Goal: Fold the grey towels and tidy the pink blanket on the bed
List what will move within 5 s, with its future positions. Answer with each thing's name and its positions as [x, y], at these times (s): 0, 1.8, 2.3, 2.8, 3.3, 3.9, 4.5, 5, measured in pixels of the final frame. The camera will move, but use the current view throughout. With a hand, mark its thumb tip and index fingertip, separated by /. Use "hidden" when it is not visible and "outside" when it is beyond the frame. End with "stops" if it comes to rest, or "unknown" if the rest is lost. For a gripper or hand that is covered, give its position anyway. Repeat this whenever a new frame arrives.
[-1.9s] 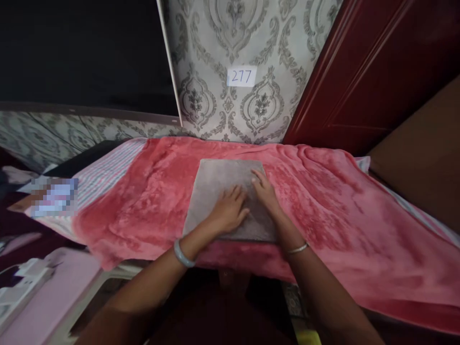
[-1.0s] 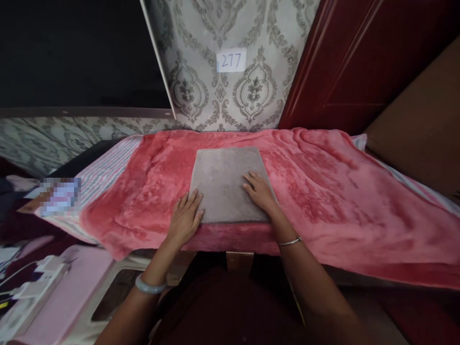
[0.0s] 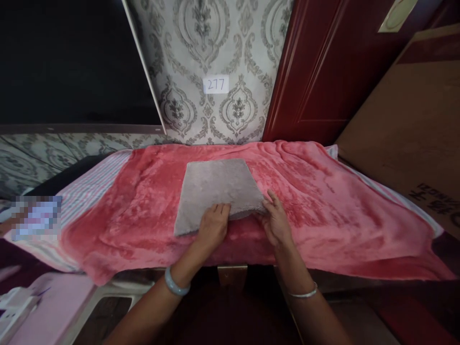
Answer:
left hand: [222, 217]/[230, 207] [176, 166]/[177, 169] [184, 191]/[185, 185] [182, 187]/[180, 181] [215, 192]/[215, 179] [194, 189]/[187, 180] [201, 173]/[194, 169] [205, 178]/[200, 175]
right hand: [264, 199]/[267, 191] [258, 173]/[256, 174] [249, 197]/[254, 181] [263, 197]/[258, 186] [224, 190]/[226, 178] [224, 189]/[226, 178] [229, 177]/[232, 171] [229, 176]/[232, 170]

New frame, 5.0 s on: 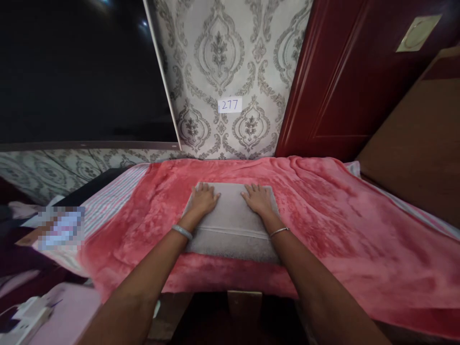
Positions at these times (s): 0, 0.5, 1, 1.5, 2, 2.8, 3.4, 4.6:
left hand: [218, 194]/[214, 191] [241, 223]/[237, 207] [199, 233]/[195, 218] [193, 229]/[189, 214] [193, 232]/[192, 219] [248, 226]/[246, 208] [205, 227]/[199, 213] [206, 215]/[204, 202]
right hand: [243, 192]/[246, 186] [245, 218]/[246, 205] [258, 222]/[259, 210] [273, 223]/[278, 213] [280, 225]/[278, 219] [253, 219]/[252, 205] [252, 219]/[251, 206] [247, 198]/[250, 188]

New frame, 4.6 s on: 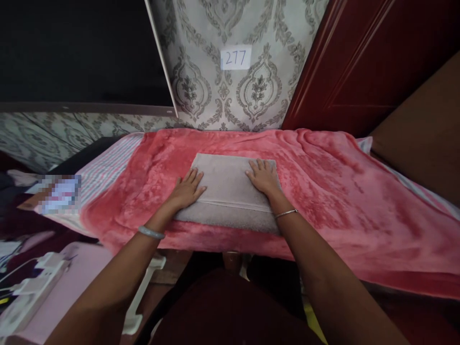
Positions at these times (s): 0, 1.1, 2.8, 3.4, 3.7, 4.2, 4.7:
left hand: [204, 187]/[202, 174] [178, 215]/[195, 200] [204, 158]/[201, 154] [230, 171]/[225, 161] [201, 171]/[197, 162] [196, 169]/[193, 168] [202, 163]/[197, 158]
right hand: [247, 171]/[250, 162] [278, 227]/[266, 207] [269, 158]/[273, 150] [247, 168]/[249, 161] [247, 167]/[249, 161] [273, 169]/[272, 169] [272, 164]/[275, 165]

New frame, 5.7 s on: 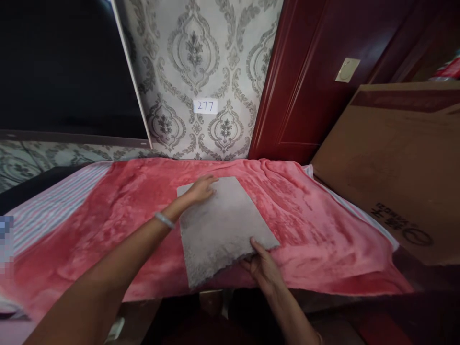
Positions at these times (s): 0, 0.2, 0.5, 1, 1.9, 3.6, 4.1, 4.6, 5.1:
grey towel: [221, 225] [221, 227] [221, 224] [220, 234] [220, 235] [213, 214] [244, 213] outside hidden
left hand: [212, 191]/[217, 180] [192, 208]/[192, 194] [178, 236]/[174, 229] unknown
right hand: [247, 238]/[249, 234] [248, 237]/[246, 234] [241, 235]/[244, 229] [251, 257]/[246, 251] [257, 214]/[259, 206] [247, 209]/[244, 210] [263, 212]/[256, 208] unknown

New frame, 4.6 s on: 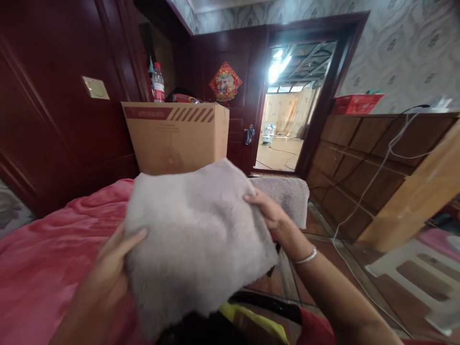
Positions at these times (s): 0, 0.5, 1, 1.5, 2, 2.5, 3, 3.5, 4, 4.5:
grey towel: [198, 240] [276, 182] [275, 194] [273, 196] [273, 196] [273, 196] [273, 196] [273, 196] [273, 196] hidden
right hand: [243, 201]/[234, 189] [303, 170]/[296, 169] [298, 176]/[294, 171] [279, 171]/[277, 163] [273, 176]/[272, 173] [273, 176]/[272, 173] [280, 177]/[279, 172] [295, 173]/[292, 178] [287, 172]/[283, 168] [167, 264]/[165, 262]

